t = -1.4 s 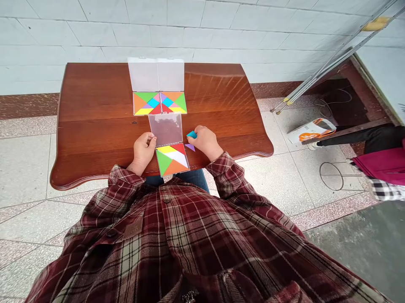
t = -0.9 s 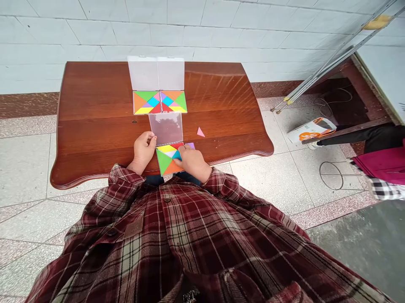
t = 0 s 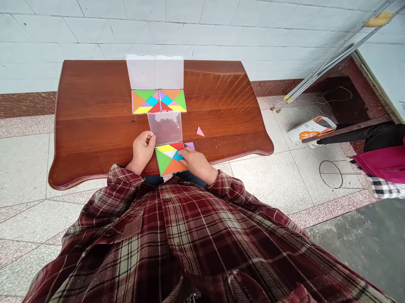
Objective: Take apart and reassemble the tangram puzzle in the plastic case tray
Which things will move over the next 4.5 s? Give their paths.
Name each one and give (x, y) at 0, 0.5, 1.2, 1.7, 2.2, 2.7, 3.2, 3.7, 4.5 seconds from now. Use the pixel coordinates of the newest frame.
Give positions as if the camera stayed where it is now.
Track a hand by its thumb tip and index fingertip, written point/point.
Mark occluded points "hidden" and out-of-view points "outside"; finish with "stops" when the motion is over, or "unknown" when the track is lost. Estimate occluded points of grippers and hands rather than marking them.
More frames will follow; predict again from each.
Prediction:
small pink tangram triangle: (200, 132) (200, 132) (198, 128) (195, 135) (172, 151) (170, 151) (172, 150) (170, 153) (170, 153)
right hand: (181, 161)/(179, 157) (185, 152)/(182, 151) (197, 132)/(201, 130) (196, 134)/(193, 135) (174, 149)/(169, 151) (168, 149)/(164, 151) (171, 145)/(167, 149) (168, 145)/(165, 150) (184, 159)/(180, 155)

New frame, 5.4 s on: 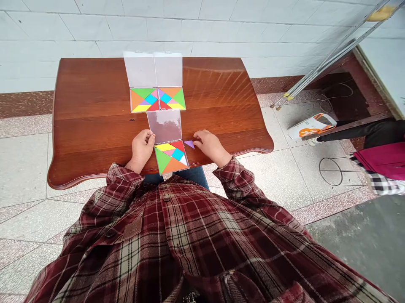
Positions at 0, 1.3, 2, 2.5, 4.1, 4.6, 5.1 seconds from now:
clear plastic tangram case: (168, 143) (168, 142) (168, 142) (168, 142) (107, 92) (112, 91) (114, 90)
blue square tangram piece: (178, 155) (178, 155) (178, 155) (178, 155) (117, 102) (120, 101) (123, 100)
small pink tangram triangle: (169, 152) (169, 152) (169, 152) (169, 152) (110, 102) (113, 101) (116, 101)
small purple tangram triangle: (190, 144) (186, 157) (185, 160) (185, 160) (126, 110) (127, 111) (129, 109)
left hand: (154, 137)/(153, 138) (154, 136)/(153, 138) (154, 136)/(153, 138) (154, 136)/(153, 138) (91, 84)/(92, 87) (95, 84)/(97, 87) (95, 83)/(99, 86)
right hand: (195, 142)/(193, 139) (187, 158)/(188, 159) (189, 157)/(187, 158) (186, 160)/(184, 161) (192, 147)/(188, 150) stops

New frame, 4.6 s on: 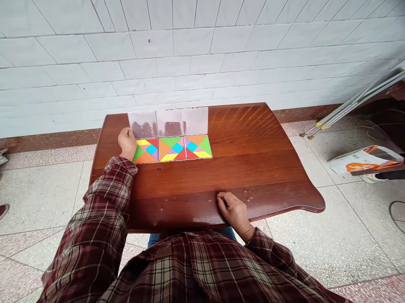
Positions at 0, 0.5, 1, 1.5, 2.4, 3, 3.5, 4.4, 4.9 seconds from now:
clear plastic tangram case: (145, 139) (147, 138) (149, 138) (150, 139) (161, 136) (165, 136) stops
clear plastic tangram case: (197, 134) (197, 134) (197, 134) (197, 134) (211, 131) (220, 159) (185, 175) (189, 181) (188, 181)
blue square tangram piece: (151, 150) (154, 148) (156, 149) (157, 150) (168, 147) (173, 147) stops
small pink tangram triangle: (145, 147) (147, 146) (149, 148) (150, 148) (161, 145) (166, 145) stops
small purple tangram triangle: (156, 155) (158, 153) (161, 155) (162, 155) (173, 152) (178, 153) stops
blue square tangram piece: (192, 147) (192, 147) (192, 147) (192, 147) (206, 143) (214, 174) (182, 192) (187, 202) (200, 197)
small pink tangram triangle: (198, 150) (198, 150) (198, 150) (198, 150) (213, 147) (221, 178) (190, 193) hidden hidden
yellow tangram parallelogram: (202, 155) (202, 155) (202, 155) (202, 155) (218, 150) (226, 185) (196, 203) (200, 210) (203, 214)
large green tangram triangle: (206, 146) (206, 146) (206, 146) (206, 146) (222, 141) (234, 174) (202, 198) (212, 219) (212, 219)
large orange tangram triangle: (197, 140) (197, 140) (197, 140) (197, 140) (211, 136) (221, 165) (186, 181) (191, 189) (191, 189)
small purple tangram triangle: (187, 142) (187, 142) (187, 142) (187, 142) (201, 138) (208, 168) (175, 187) (180, 198) (180, 198)
red tangram triangle: (190, 156) (190, 156) (190, 156) (190, 156) (206, 152) (212, 185) (181, 206) (188, 215) (188, 215)
left hand: (132, 131)/(133, 134) (132, 131)/(135, 133) (133, 132)/(136, 134) (135, 132)/(138, 134) (145, 131)/(148, 132) (143, 131)/(146, 131) (173, 173)/(171, 167) (174, 181)/(173, 178) (174, 182)/(173, 178)
right hand: (220, 198)/(216, 199) (220, 197)/(217, 198) (220, 197)/(217, 198) (219, 197)/(215, 198) (217, 124)/(219, 124) (227, 149)/(230, 151) (194, 164)/(194, 164) (188, 205)/(188, 191) (201, 191)/(202, 192)

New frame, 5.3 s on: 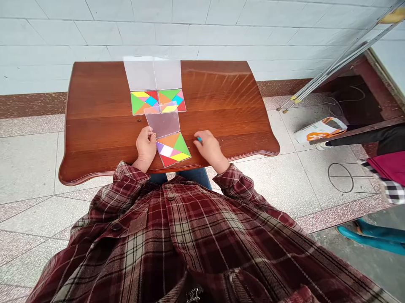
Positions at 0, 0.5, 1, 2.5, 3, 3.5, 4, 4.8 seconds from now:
small pink tangram triangle: (175, 152) (172, 152) (186, 139) (204, 140) stops
yellow tangram parallelogram: (180, 157) (180, 157) (180, 157) (212, 137) stops
large green tangram triangle: (182, 145) (182, 145) (182, 145) (182, 145) (182, 145) (178, 143) (218, 130) (216, 135)
right hand: (196, 142)/(192, 138) (178, 156)/(170, 156) (183, 139)/(186, 139) (213, 135)/(213, 135) (186, 147)/(185, 140) (180, 146)/(180, 135) (221, 133)/(220, 128) (169, 148)/(168, 139)

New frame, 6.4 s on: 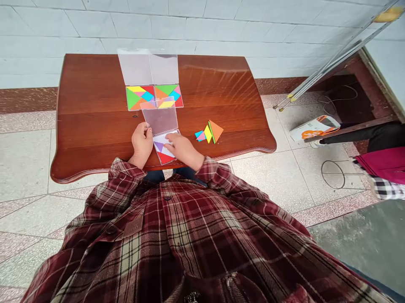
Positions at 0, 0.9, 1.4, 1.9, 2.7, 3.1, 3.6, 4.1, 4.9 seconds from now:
small purple tangram triangle: (159, 146) (220, 125) (217, 127) stops
red tangram triangle: (165, 159) (165, 159) (165, 159) (162, 157) (160, 157) (205, 132) (227, 132) stops
right hand: (166, 144)/(165, 140) (220, 129)/(220, 129) (220, 125)/(218, 125) (162, 161)/(164, 153) (160, 159)/(162, 159) (205, 132)/(205, 135) (229, 132)/(234, 127) stops

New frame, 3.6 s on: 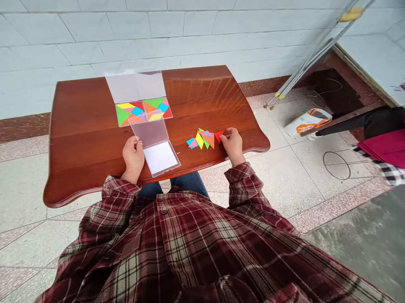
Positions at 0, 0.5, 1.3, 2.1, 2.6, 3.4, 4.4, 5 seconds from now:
large orange tangram triangle: (210, 140) (210, 140) (210, 140) (210, 140) (208, 139) (211, 134) (169, 145) (158, 154)
right hand: (220, 136)/(225, 131) (220, 137)/(224, 132) (222, 136)/(226, 131) (219, 140)/(221, 132) (208, 140)/(211, 132) (212, 137)/(213, 127) (180, 145)/(181, 145) (167, 153)/(166, 156)

